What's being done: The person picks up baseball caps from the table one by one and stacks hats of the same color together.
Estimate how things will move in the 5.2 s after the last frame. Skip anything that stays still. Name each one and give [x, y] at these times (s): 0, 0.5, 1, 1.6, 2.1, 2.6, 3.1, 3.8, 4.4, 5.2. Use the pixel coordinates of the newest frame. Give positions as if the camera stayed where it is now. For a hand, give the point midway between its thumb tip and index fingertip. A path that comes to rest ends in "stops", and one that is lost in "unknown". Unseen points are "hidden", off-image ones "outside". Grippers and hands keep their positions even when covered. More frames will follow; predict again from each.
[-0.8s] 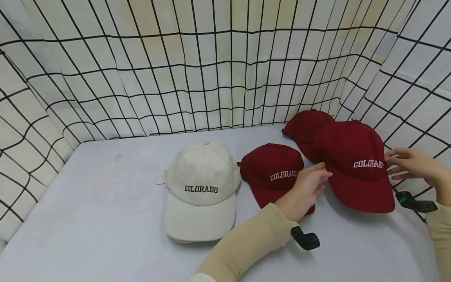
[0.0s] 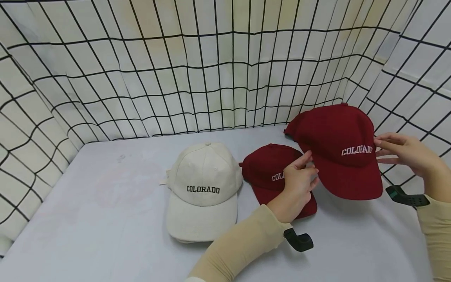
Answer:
red Colorado baseball cap: [340, 150] [325, 140] [311, 139] [297, 145] [288, 147] [280, 150] [277, 152] [277, 153] [278, 158] [279, 167]
left hand: [305, 159] [291, 151] [277, 150] [264, 157] [256, 159] [249, 163] [246, 164] [245, 167] [246, 171] [247, 180]
right hand: [360, 143] [348, 134] [335, 133] [317, 137] [308, 140] [298, 143] [294, 145] [293, 148] [298, 155] [297, 162]

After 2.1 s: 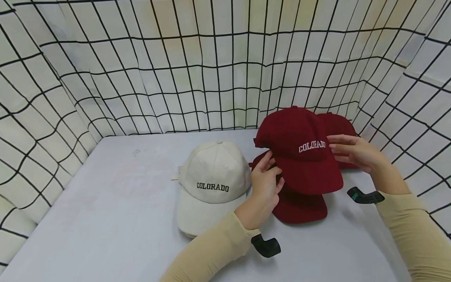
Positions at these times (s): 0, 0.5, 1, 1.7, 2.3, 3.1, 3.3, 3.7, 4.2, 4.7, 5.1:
red Colorado baseball cap: [300, 149] [292, 152] [289, 153] [288, 155] [290, 159] [290, 169] [290, 170] [290, 173] stops
left hand: [267, 160] [259, 163] [256, 164] [256, 167] [256, 171] [257, 180] [257, 182] stops
right hand: [321, 143] [310, 145] [306, 147] [306, 150] [310, 158] [308, 165] [309, 166] [306, 169] stops

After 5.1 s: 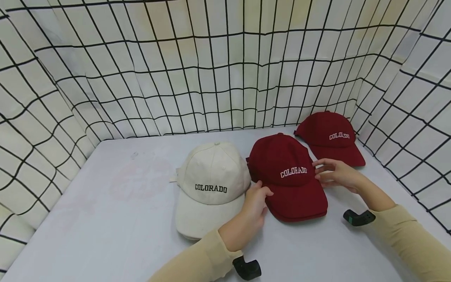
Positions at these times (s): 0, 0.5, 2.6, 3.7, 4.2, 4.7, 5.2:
red Colorado baseball cap: [288, 175] [294, 165] stops
red Colorado baseball cap with creased lettering: [330, 137] [330, 137] [330, 137] [332, 134] [337, 129] [347, 124] [344, 120]
left hand: [257, 185] [265, 177] [330, 154] [325, 155] [322, 150] [325, 148] [326, 148]
right hand: [304, 171] [310, 167] [350, 148] [351, 151] [360, 147] [367, 146] [368, 142]

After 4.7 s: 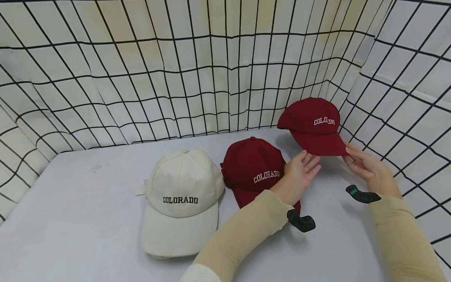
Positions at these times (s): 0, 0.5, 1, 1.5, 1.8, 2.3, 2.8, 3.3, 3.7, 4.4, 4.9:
red Colorado baseball cap with creased lettering: [314, 126] [310, 123] [302, 118] [292, 116] [286, 115] [268, 121] [253, 126] [249, 138] [249, 142] [251, 149] [252, 151]
left hand: [296, 150] [296, 150] [288, 147] [278, 148] [271, 148] [253, 153] [236, 158] [232, 168] [231, 173] [233, 177] [234, 179]
right hand: [335, 146] [335, 142] [327, 137] [318, 136] [313, 136] [294, 140] [278, 143] [274, 149] [274, 153] [277, 158] [278, 161]

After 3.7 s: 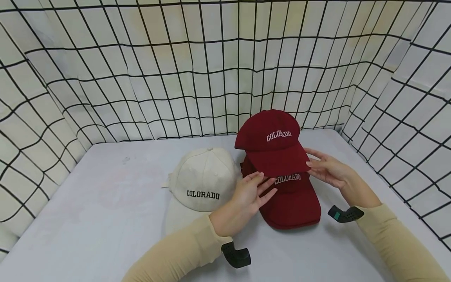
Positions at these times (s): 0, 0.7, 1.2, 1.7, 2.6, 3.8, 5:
red Colorado baseball cap with creased lettering: [273, 143] [274, 149] [275, 152] [275, 153] [276, 159] [280, 172] [280, 174]
left hand: [253, 172] [255, 176] [256, 178] [257, 182] [253, 185] [260, 204] [248, 196]
right hand: [296, 155] [299, 160] [300, 164] [299, 159] [301, 164] [301, 177] [300, 176]

